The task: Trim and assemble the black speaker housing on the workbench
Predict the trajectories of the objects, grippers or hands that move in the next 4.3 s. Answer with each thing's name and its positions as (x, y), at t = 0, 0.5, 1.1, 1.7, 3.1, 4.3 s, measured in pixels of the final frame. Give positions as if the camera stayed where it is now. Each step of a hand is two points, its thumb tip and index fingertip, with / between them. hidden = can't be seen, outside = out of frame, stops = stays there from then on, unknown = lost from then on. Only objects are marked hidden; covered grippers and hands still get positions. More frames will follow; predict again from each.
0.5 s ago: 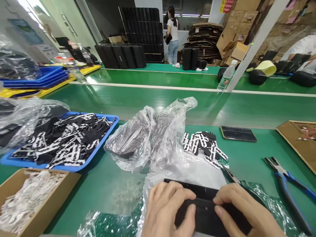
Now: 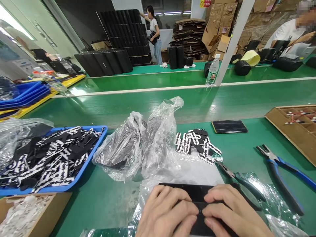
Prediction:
black speaker housing: (199, 208) (206, 214) (204, 210) (207, 209) (199, 208) (186, 211)
left hand: (191, 213)/(197, 215) (188, 210)/(192, 205) (193, 206)/(196, 201) (196, 207)/(194, 205) (188, 205)/(195, 196) (177, 201)/(187, 200)
right hand: (212, 214)/(208, 216) (225, 209)/(216, 194) (221, 210)/(216, 219) (220, 211)/(213, 210) (221, 212)/(207, 205) (195, 201)/(189, 203)

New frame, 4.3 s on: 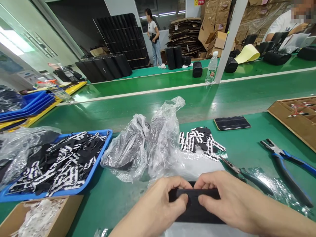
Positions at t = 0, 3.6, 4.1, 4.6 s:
black speaker housing: (195, 205) hidden (214, 212) (215, 215)
green-handled needle-nose pliers: (242, 176) hidden hidden (236, 213)

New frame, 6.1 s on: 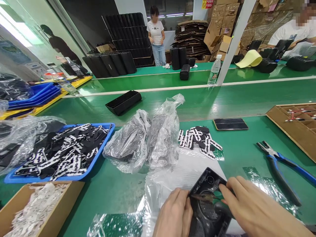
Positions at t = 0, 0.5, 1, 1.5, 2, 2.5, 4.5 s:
green-handled needle-nose pliers: (218, 198) (227, 214) (222, 203) (222, 199) (222, 199) (222, 198) (216, 198)
left hand: (188, 198)/(194, 202) (187, 198)/(194, 197) (185, 194)/(191, 195) (186, 193)/(192, 197) (187, 194)/(192, 197) (186, 195)/(193, 196) (185, 194)/(190, 199)
right hand: (242, 205)/(227, 196) (250, 218)/(245, 221) (259, 218)/(239, 216) (229, 201)/(233, 204) (255, 204)/(231, 205) (241, 201)/(234, 208) (227, 216)/(231, 213)

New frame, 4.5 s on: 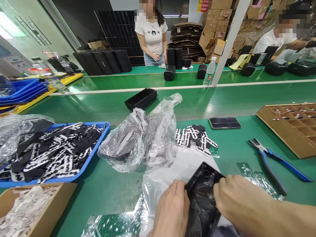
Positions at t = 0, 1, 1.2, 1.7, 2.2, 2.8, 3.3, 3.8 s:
black speaker housing: (203, 201) (201, 201) (200, 200) (203, 201) (202, 205) (204, 207) (192, 193) (187, 190)
green-handled needle-nose pliers: (212, 192) (208, 190) (206, 190) (211, 191) (208, 190) (212, 187) (205, 194) (197, 201)
left hand: (182, 190)/(188, 195) (182, 190)/(188, 194) (182, 190)/(188, 195) (182, 191)/(189, 197) (185, 191)/(190, 199) (186, 191)/(188, 197) (174, 180)/(179, 177) (175, 181)/(179, 176)
right hand: (223, 208)/(226, 205) (222, 195)/(221, 193) (220, 198)/(222, 202) (222, 191)/(224, 197) (214, 193)/(218, 190) (224, 179)/(227, 183) unknown

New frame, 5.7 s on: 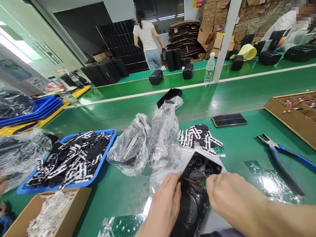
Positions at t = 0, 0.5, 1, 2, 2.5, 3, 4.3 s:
green-handled needle-nose pliers: hidden (213, 193) (199, 209) (198, 205) (200, 204) (200, 204) (198, 181)
left hand: (181, 183)/(187, 179) (173, 198)/(178, 189) (172, 193)/(179, 183) (172, 194)/(179, 184) (172, 195)/(180, 184) (171, 195)/(180, 184) (171, 188)/(178, 182)

